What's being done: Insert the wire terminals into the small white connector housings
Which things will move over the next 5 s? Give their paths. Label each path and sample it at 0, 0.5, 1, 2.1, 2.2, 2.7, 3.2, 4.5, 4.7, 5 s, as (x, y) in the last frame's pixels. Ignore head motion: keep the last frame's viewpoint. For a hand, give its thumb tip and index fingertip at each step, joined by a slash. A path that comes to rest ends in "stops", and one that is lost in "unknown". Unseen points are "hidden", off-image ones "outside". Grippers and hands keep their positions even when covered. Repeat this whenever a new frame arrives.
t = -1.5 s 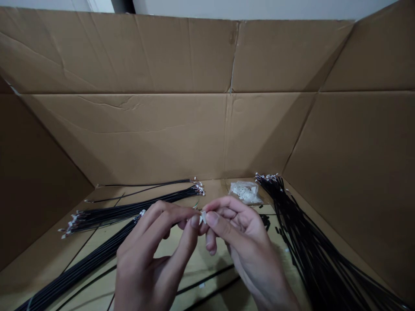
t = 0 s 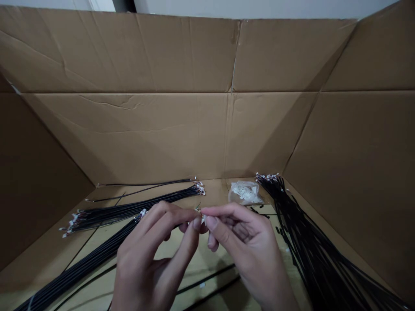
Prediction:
small white connector housing: (204, 218) (205, 216) (204, 218) (197, 202) (196, 201) (192, 197) (191, 196) (216, 203) (220, 209) (222, 214)
black cable with colored wire ends: (175, 226) (175, 226) (174, 229) (174, 217) (175, 217) (174, 216) (173, 215) (185, 230) stops
left hand: (196, 222)/(202, 225) (193, 226)/(199, 231) (196, 227)/(202, 229) (201, 203)/(197, 208) (200, 204)/(196, 208) (198, 199)/(197, 208) (196, 200)/(195, 208) (205, 217)/(211, 221) (208, 218)/(213, 225) (208, 219)/(213, 228)
right hand: (201, 217)/(198, 218) (200, 216)/(207, 221) (202, 218)/(205, 225) (201, 215)/(205, 209) (205, 211)/(206, 210) (206, 213)/(206, 206) (212, 209)/(211, 217) (217, 208)/(218, 216) (220, 206)/(218, 221) (221, 208)/(216, 221)

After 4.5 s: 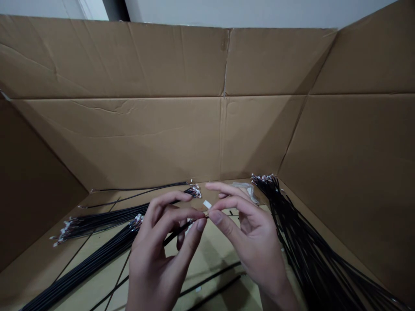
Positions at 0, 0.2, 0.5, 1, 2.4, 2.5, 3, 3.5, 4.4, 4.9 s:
small white connector housing: (207, 205) (211, 211) (213, 215) (209, 219) (209, 219) (208, 220) (207, 221) (201, 219) (197, 212) (184, 202)
black cable with colored wire ends: (176, 232) (178, 233) (179, 234) (174, 235) (174, 235) (174, 235) (176, 233) (167, 239) (168, 230) (165, 228)
left hand: (197, 219)/(203, 223) (200, 220)/(205, 227) (200, 221)/(204, 230) (194, 222)/(197, 231) (199, 224)/(194, 230) (195, 222)/(195, 230) (197, 223)/(202, 227) (191, 218)/(197, 226) (191, 211)/(194, 221) (185, 207)/(183, 206)
right hand: (208, 210)/(209, 218) (211, 208)/(209, 222) (212, 210)/(207, 223) (210, 212)/(207, 223) (208, 213)/(206, 222) (207, 214)/(206, 226) (206, 216)/(205, 232) (197, 222)/(199, 228) (194, 217)/(195, 222) (198, 211)/(195, 215)

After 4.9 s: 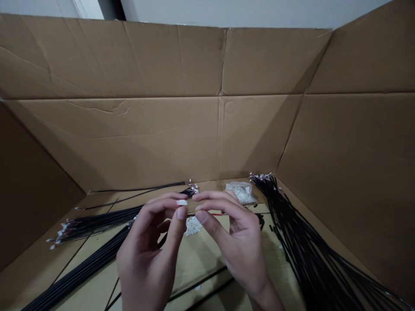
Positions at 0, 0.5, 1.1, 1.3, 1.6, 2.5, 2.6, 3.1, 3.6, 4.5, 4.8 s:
small white connector housing: (182, 202) (193, 198) (201, 206) (208, 215) (208, 219) (206, 221) (206, 221) (205, 221) (204, 223) (195, 221) (185, 209)
black cable with colored wire ends: (163, 227) (169, 234) (170, 237) (183, 241) (177, 239) (174, 237) (174, 237) (173, 236) (173, 237) (165, 238) (164, 235)
left hand: (183, 207)/(181, 205) (188, 217)/(192, 215) (189, 219)/(197, 222) (199, 229)/(206, 232) (192, 229)/(197, 235) (193, 232)/(195, 234) (192, 231)/(195, 234) (190, 226)/(195, 224) (192, 225)/(199, 222) (187, 221)/(187, 233) (188, 212)/(188, 219)
right hand: (196, 210)/(193, 214) (194, 210)/(191, 217) (204, 216)/(202, 223) (205, 209)/(195, 212) (205, 213)/(206, 230) (202, 213)/(207, 234) (202, 213)/(206, 234) (203, 214)/(201, 233) (202, 219)/(201, 242) (192, 245)/(194, 228) (193, 227)/(194, 233)

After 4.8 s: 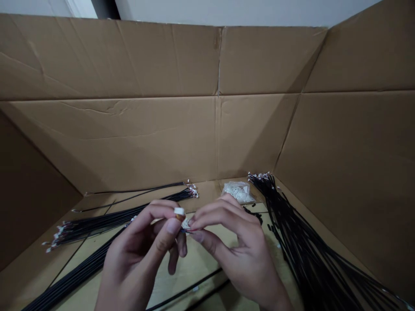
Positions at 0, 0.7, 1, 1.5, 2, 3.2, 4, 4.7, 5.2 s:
small white connector housing: (179, 211) (172, 199) (179, 205) (184, 208) (175, 206) (198, 233) (197, 232) (194, 234) (187, 227)
black cable with colored wire ends: (157, 238) (153, 235) (154, 247) (146, 263) (143, 261) (158, 253) (158, 252) (155, 252) (145, 251)
left hand: (182, 214)/(183, 221) (174, 212)/(145, 212) (177, 226)/(178, 233) (179, 232)/(187, 237) (175, 226)/(182, 238) (187, 248)/(189, 254) (188, 248)/(185, 247) (188, 253)/(183, 242) (169, 235)/(178, 238)
right hand: (187, 228)/(188, 235) (190, 215)/(192, 221) (188, 216)/(190, 220) (182, 231)/(180, 236) (180, 238)/(184, 235) (193, 223)/(199, 257) (193, 223)/(198, 254) (193, 223)/(190, 244) (183, 244)/(191, 226)

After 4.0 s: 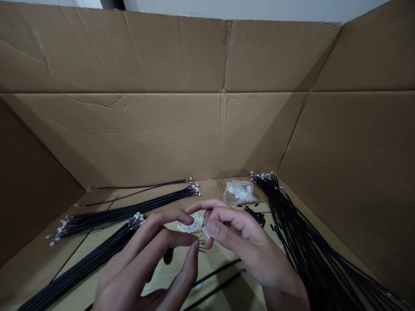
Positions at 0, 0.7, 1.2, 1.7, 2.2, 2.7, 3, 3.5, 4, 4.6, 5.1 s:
small white connector housing: (206, 232) (203, 233) (195, 226) (172, 214) (176, 210) (188, 210) (196, 215) (214, 226) (209, 229) stops
black cable with colored wire ends: (166, 251) (163, 250) (153, 249) (147, 253) (151, 254) (160, 244) (166, 247) (175, 247) (171, 246) stops
left hand: (197, 247)/(192, 246) (197, 252)/(191, 241) (177, 233)/(186, 237) (175, 236)/(176, 231) (175, 232)/(183, 240) (184, 232)/(188, 234) (189, 235)/(198, 232) (195, 239)/(202, 237) (191, 236)/(196, 235) stops
right hand: (201, 222)/(207, 253) (201, 222)/(198, 243) (192, 244)/(200, 225) (189, 230)/(188, 246) (187, 237)/(191, 252) (197, 224)/(196, 234) (204, 225)/(204, 239) (215, 223)/(219, 225) (209, 221)/(211, 232) (209, 225)/(201, 222) (209, 225)/(209, 237)

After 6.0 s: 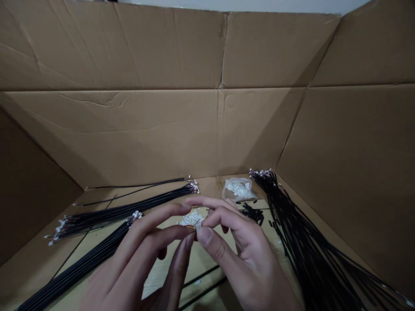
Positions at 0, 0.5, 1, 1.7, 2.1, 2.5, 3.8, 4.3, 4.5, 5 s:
small white connector housing: (199, 232) (199, 235) (200, 235) (183, 221) (167, 203) (158, 194) (172, 196) (180, 199) (178, 200) (173, 202)
black cable with colored wire ends: (161, 247) (162, 251) (163, 252) (149, 256) (153, 250) (145, 236) (147, 244) (150, 247) (149, 245) (147, 243)
left hand: (180, 235)/(192, 230) (175, 241)/(190, 236) (171, 244)/(188, 236) (177, 223)/(179, 229) (171, 220)/(181, 221) (166, 209)/(172, 204) (177, 215)/(177, 219) (186, 222)/(188, 223) (178, 215)/(179, 222) (168, 222)/(167, 229)
right hand: (195, 224)/(198, 244) (193, 228)/(200, 257) (192, 232)/(195, 253) (189, 226)/(192, 250) (189, 214)/(194, 225) (181, 209)/(185, 221) (179, 224)/(182, 228) (189, 218)/(183, 226) (190, 220)/(186, 230) (184, 236)/(172, 250)

